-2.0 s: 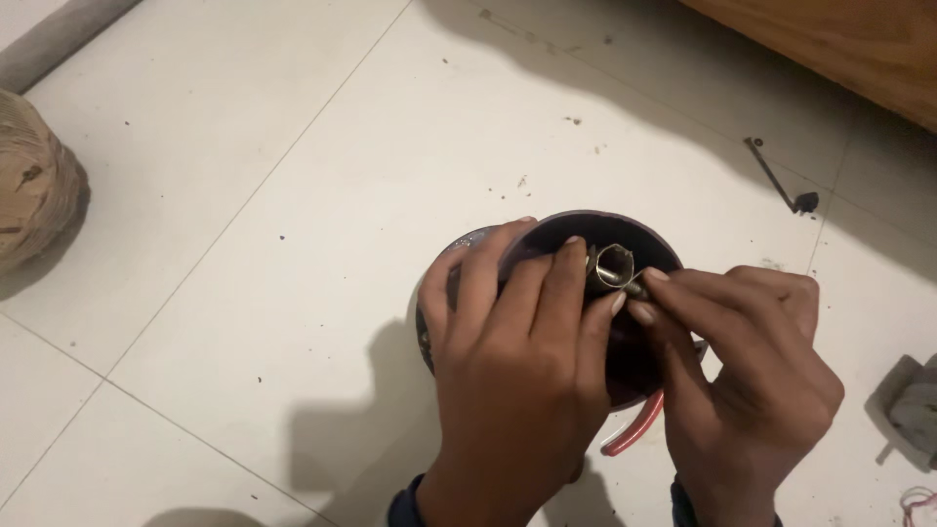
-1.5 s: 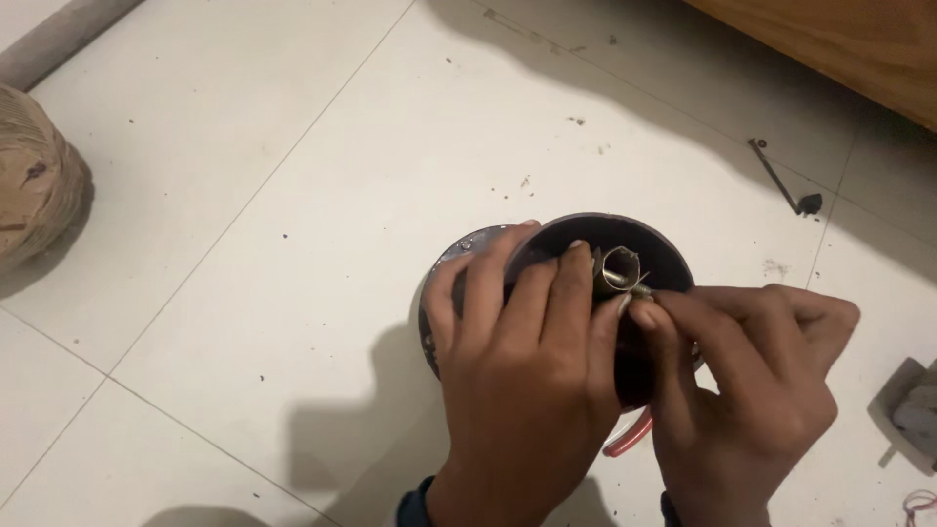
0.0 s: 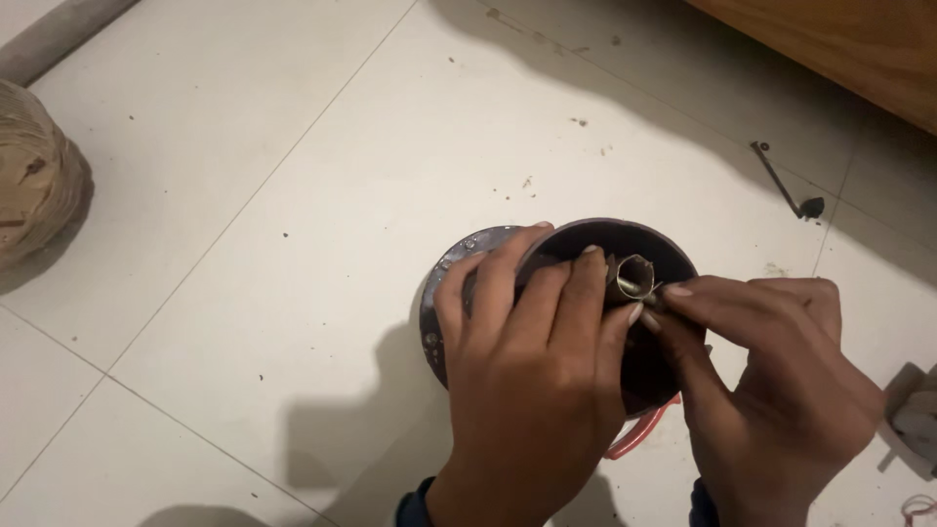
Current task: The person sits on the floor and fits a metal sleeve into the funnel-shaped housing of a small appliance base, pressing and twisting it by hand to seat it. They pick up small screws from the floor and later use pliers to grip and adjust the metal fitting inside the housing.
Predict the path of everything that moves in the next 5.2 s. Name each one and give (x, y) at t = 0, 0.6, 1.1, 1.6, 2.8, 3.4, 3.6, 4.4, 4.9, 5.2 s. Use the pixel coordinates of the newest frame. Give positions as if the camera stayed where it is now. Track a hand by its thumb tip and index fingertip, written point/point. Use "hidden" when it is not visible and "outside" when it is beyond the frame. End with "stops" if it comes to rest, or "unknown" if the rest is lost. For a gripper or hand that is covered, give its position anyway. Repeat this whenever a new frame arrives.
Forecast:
black funnel-shaped housing with metal tube and round base: (603, 307) (601, 310) (598, 314) (601, 316) (603, 314) (604, 319) (601, 322) stops
small metal bolt: (649, 296) (650, 299) (645, 301) (646, 304) (655, 301) (656, 307) (651, 311) stops
left hand: (623, 305)/(589, 259) (622, 303)/(589, 256) (620, 305)/(587, 261) (623, 311)/(589, 261) (630, 310)/(596, 260) (628, 320)/(596, 267) (626, 324)/(593, 269) (630, 322)/(596, 274) (628, 322)/(596, 274) (628, 329)/(597, 277)
right hand: (661, 314)/(686, 295) (656, 313)/(682, 294) (652, 317)/(673, 297) (659, 330)/(673, 294) (664, 330)/(682, 286) (664, 332)/(675, 307) (652, 335)/(692, 311) (660, 334)/(679, 301) (660, 341)/(675, 306) (661, 339)/(677, 316)

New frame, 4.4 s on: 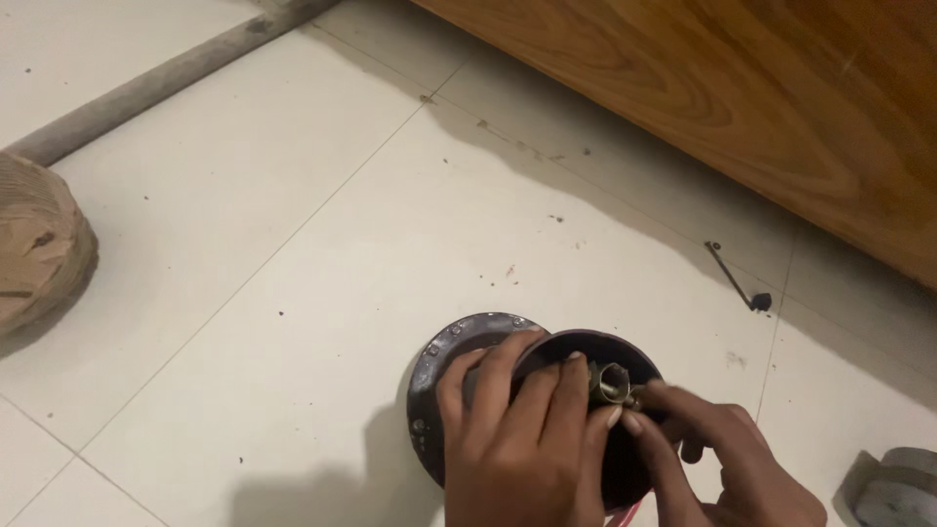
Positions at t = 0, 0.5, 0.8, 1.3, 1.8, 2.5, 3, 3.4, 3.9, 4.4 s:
right hand: (636, 418)/(652, 386) (637, 425)/(648, 390) (637, 423)/(650, 401) (641, 427)/(658, 405) (645, 424)/(655, 391) (644, 425)/(655, 397) (630, 424)/(642, 408) stops

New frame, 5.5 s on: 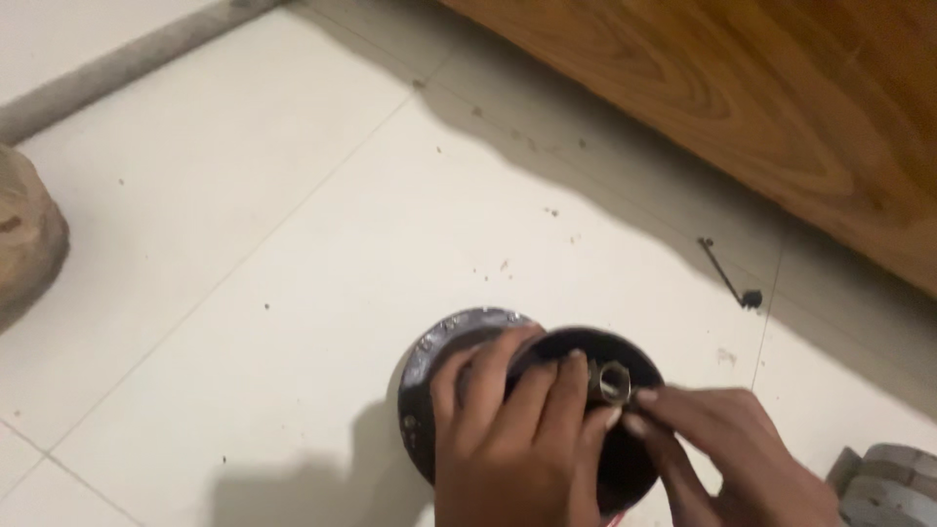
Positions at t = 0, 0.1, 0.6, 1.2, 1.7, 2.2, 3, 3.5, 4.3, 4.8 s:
right hand: (639, 422)/(646, 398) (636, 421)/(644, 395) (641, 422)/(643, 390) (644, 428)/(657, 403) (646, 429)/(652, 401) (634, 426)/(643, 400) (643, 428)/(651, 397) (637, 421)/(645, 404) (632, 423)/(663, 377) (640, 421)/(646, 391)

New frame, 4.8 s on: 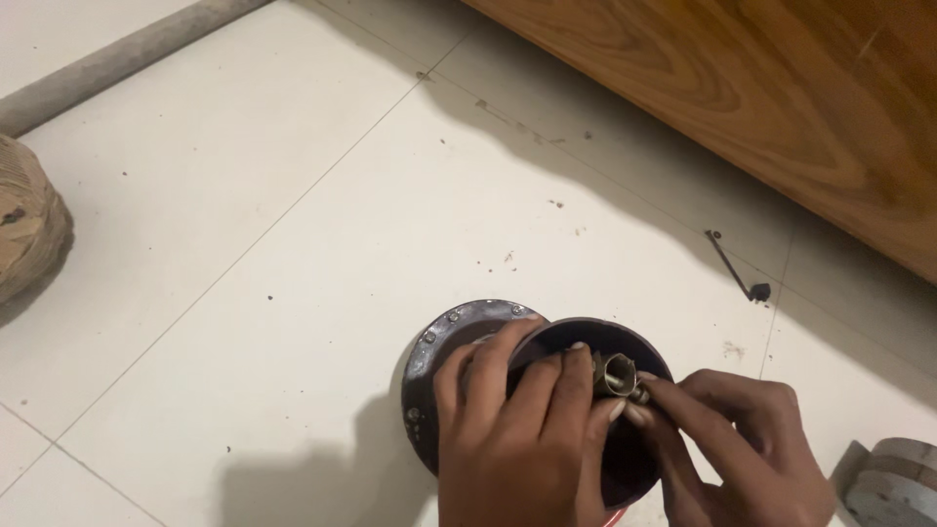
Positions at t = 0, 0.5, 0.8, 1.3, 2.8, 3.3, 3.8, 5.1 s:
black funnel-shaped housing with metal tube and round base: (584, 403) (587, 400) (585, 400) (587, 402) (587, 401) (585, 398) (585, 398) (516, 399)
small metal bolt: (632, 392) (636, 389) (636, 389) (639, 390) (636, 389) (638, 388) (639, 390) (532, 373)
left hand: (610, 409)/(577, 352) (613, 406)/(582, 351) (612, 403)/(578, 348) (614, 408)/(583, 350) (613, 404)/(579, 351) (613, 399)/(575, 349) (615, 401)/(580, 344) (520, 382)/(502, 343)
right hand: (645, 414)/(651, 385) (642, 407)/(660, 379) (646, 410)/(659, 385) (646, 409)/(658, 387) (637, 406)/(657, 379) (639, 405)/(661, 375) (640, 406)/(656, 377) (543, 402)/(574, 370)

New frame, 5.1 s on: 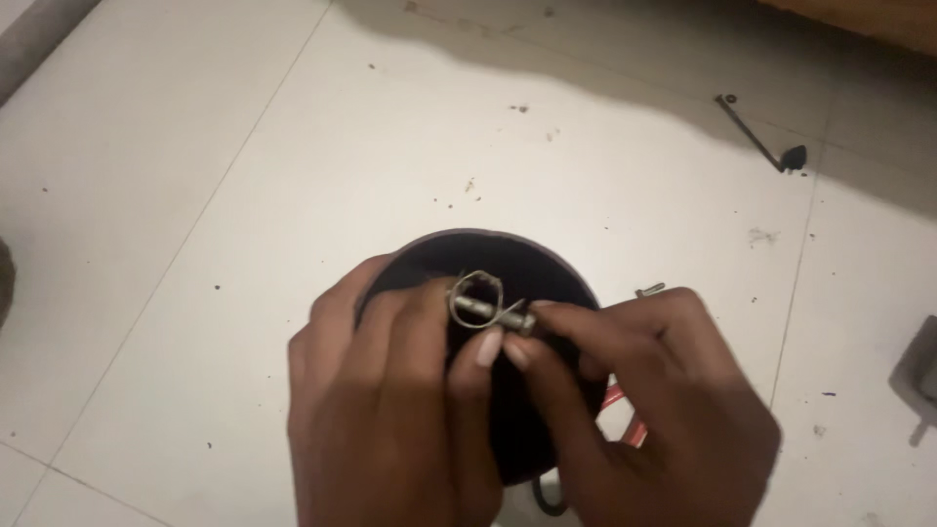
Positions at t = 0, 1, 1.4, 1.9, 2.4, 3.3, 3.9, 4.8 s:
black funnel-shaped housing with metal tube and round base: (480, 348) (506, 333) (514, 331) (528, 339) (541, 342) (544, 343) (560, 339) (565, 338)
small metal bolt: (499, 315) (538, 303) (556, 301) (575, 309) (592, 309) (592, 315) (618, 316) (626, 313)
left hand: (479, 329)/(457, 287) (510, 322)/(481, 274) (523, 321)/(492, 277) (549, 328)/(500, 275) (564, 330)/(512, 281) (568, 330)/(520, 278) (591, 333)/(544, 284) (590, 338)/(547, 291)
right hand: (518, 344)/(546, 302) (540, 336)/(571, 284) (573, 322)/(591, 303) (595, 313)/(595, 309) (605, 340)/(599, 307) (607, 336)/(623, 296) (636, 338)/(642, 308) (647, 348)/(654, 309)

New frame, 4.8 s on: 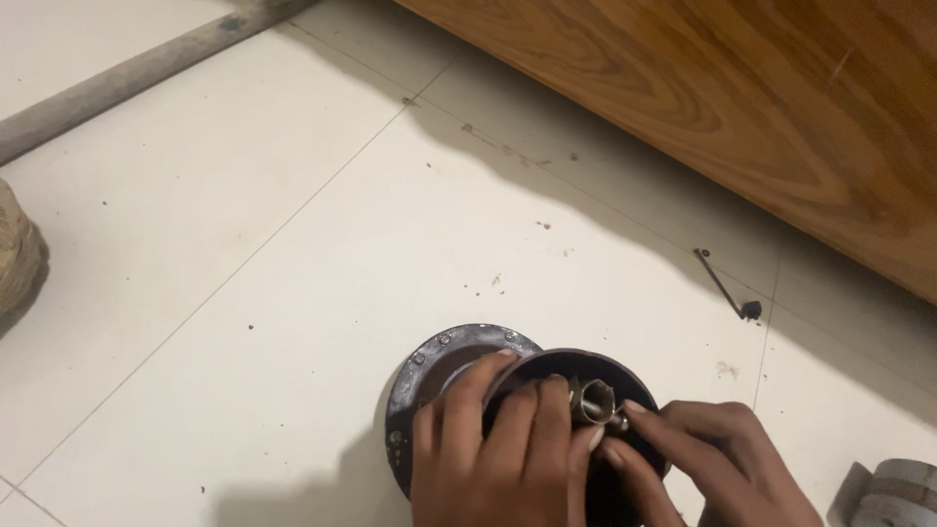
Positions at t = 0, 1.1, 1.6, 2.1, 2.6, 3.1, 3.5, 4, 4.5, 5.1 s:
small metal bolt: (609, 417) (604, 416) (607, 420) (614, 421) (606, 417) (617, 423) (622, 407) (626, 409) (634, 406) (633, 411)
left hand: (587, 435)/(553, 385) (579, 431)/(546, 379) (582, 434)/(547, 384) (590, 433)/(555, 383) (586, 431)/(550, 386) (599, 442)/(559, 385) (601, 438)/(560, 382) (604, 431)/(564, 381) (610, 428)/(570, 379) (611, 426)/(569, 378)
right hand: (624, 453)/(634, 417) (614, 436)/(639, 402) (647, 430)/(646, 407) (640, 430)/(648, 418) (635, 438)/(642, 425) (649, 430)/(649, 411) (645, 425)/(648, 401) (636, 419)/(644, 398) (647, 415)/(654, 398) (646, 418)/(651, 403)

